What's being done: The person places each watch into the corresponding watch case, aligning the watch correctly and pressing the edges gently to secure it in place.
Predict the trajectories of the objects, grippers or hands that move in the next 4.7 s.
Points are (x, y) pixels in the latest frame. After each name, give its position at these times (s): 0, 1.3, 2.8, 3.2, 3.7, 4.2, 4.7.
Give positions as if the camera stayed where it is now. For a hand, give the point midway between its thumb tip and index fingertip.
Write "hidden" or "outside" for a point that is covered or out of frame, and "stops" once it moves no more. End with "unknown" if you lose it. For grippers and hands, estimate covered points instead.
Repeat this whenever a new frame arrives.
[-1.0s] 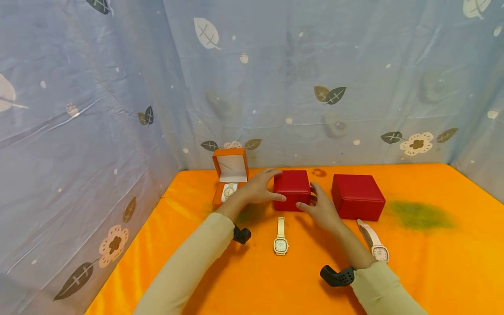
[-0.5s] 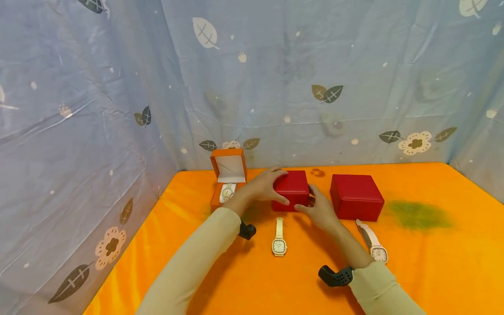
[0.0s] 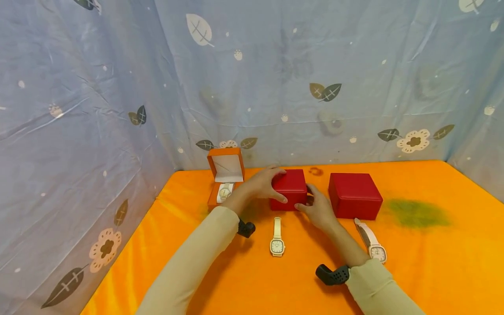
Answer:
red watch case: (288, 190) (289, 189) (287, 182) (285, 178) stops
left hand: (289, 186) (288, 174) (275, 168) (279, 188) (284, 191) stops
right hand: (302, 194) (301, 196) (304, 194) (301, 192) (290, 191) stops

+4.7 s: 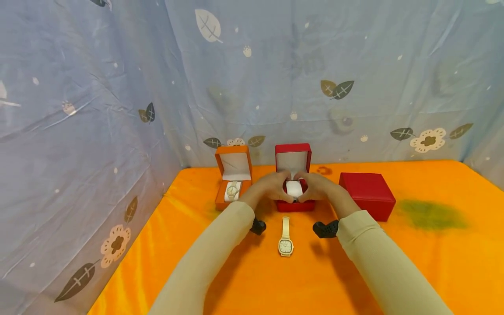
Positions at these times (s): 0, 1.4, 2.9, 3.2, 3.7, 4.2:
cream strap watch: (286, 245) (286, 245) (285, 241) (284, 227) (276, 214) (272, 209)
white watch cushion: (294, 189) (296, 201) (302, 198) (303, 197) (294, 199) (285, 206)
left hand: (293, 193) (296, 203) (288, 230) (286, 216) (277, 201) (276, 195)
right hand: (298, 192) (302, 202) (310, 200) (310, 198) (301, 200) (292, 208)

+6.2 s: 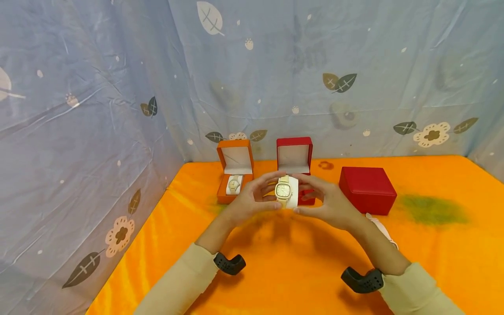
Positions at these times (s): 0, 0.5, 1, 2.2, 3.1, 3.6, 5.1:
cream strap watch: (283, 191) (286, 190) (288, 189) (297, 174) (297, 180) stops
white watch cushion: (291, 193) (283, 195) (285, 197) (296, 180) (295, 185) stops
left hand: (285, 189) (288, 190) (293, 195) (295, 177) (295, 185) (295, 183) (286, 152)
right hand: (294, 193) (292, 195) (293, 195) (302, 178) (302, 184) (303, 183) (316, 191)

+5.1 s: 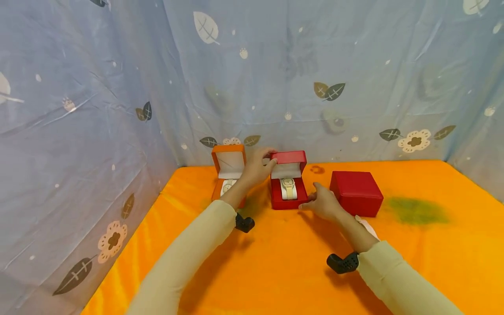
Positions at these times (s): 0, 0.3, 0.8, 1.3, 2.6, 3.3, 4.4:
orange watch case: (228, 175) (228, 175) (228, 175) (228, 175) (229, 178) (230, 188) (231, 189)
left hand: (279, 156) (281, 179) (279, 190) (273, 184) (216, 193) (229, 182) (341, 174)
right hand: (308, 194) (309, 192) (300, 183) (298, 182) (237, 153) (241, 189) (378, 190)

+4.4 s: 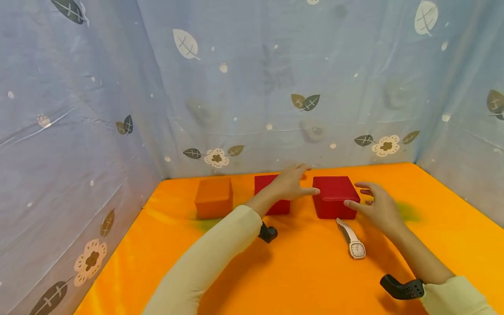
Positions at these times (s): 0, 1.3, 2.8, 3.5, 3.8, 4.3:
red watch case: (335, 197) (336, 193) (334, 185) stops
white watch cushion: hidden (335, 199) (335, 199) (339, 188) (332, 203) (284, 205)
left hand: (318, 180) (336, 176) (335, 200) (341, 192) (335, 203) (287, 206)
right hand: (351, 194) (352, 206) (351, 207) (350, 207) (350, 206) (353, 203)

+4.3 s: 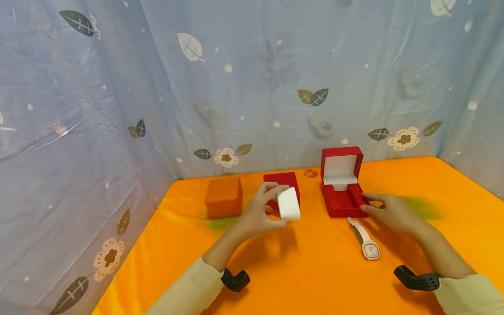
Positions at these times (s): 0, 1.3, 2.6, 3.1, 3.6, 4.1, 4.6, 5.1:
pale pink strap watch: (370, 249) (355, 222) (297, 203) (292, 197) (292, 193) (295, 191) (286, 184) (286, 184)
white watch cushion: (289, 204) (285, 206) (280, 206) (277, 201) (278, 198) (281, 199) (273, 194) (272, 193)
left hand: (293, 205) (286, 202) (279, 199) (274, 193) (276, 189) (282, 201) (276, 195) (276, 195)
right hand: (365, 201) (354, 222) (295, 206) (295, 207) (292, 208) (293, 210) (288, 207) (290, 204)

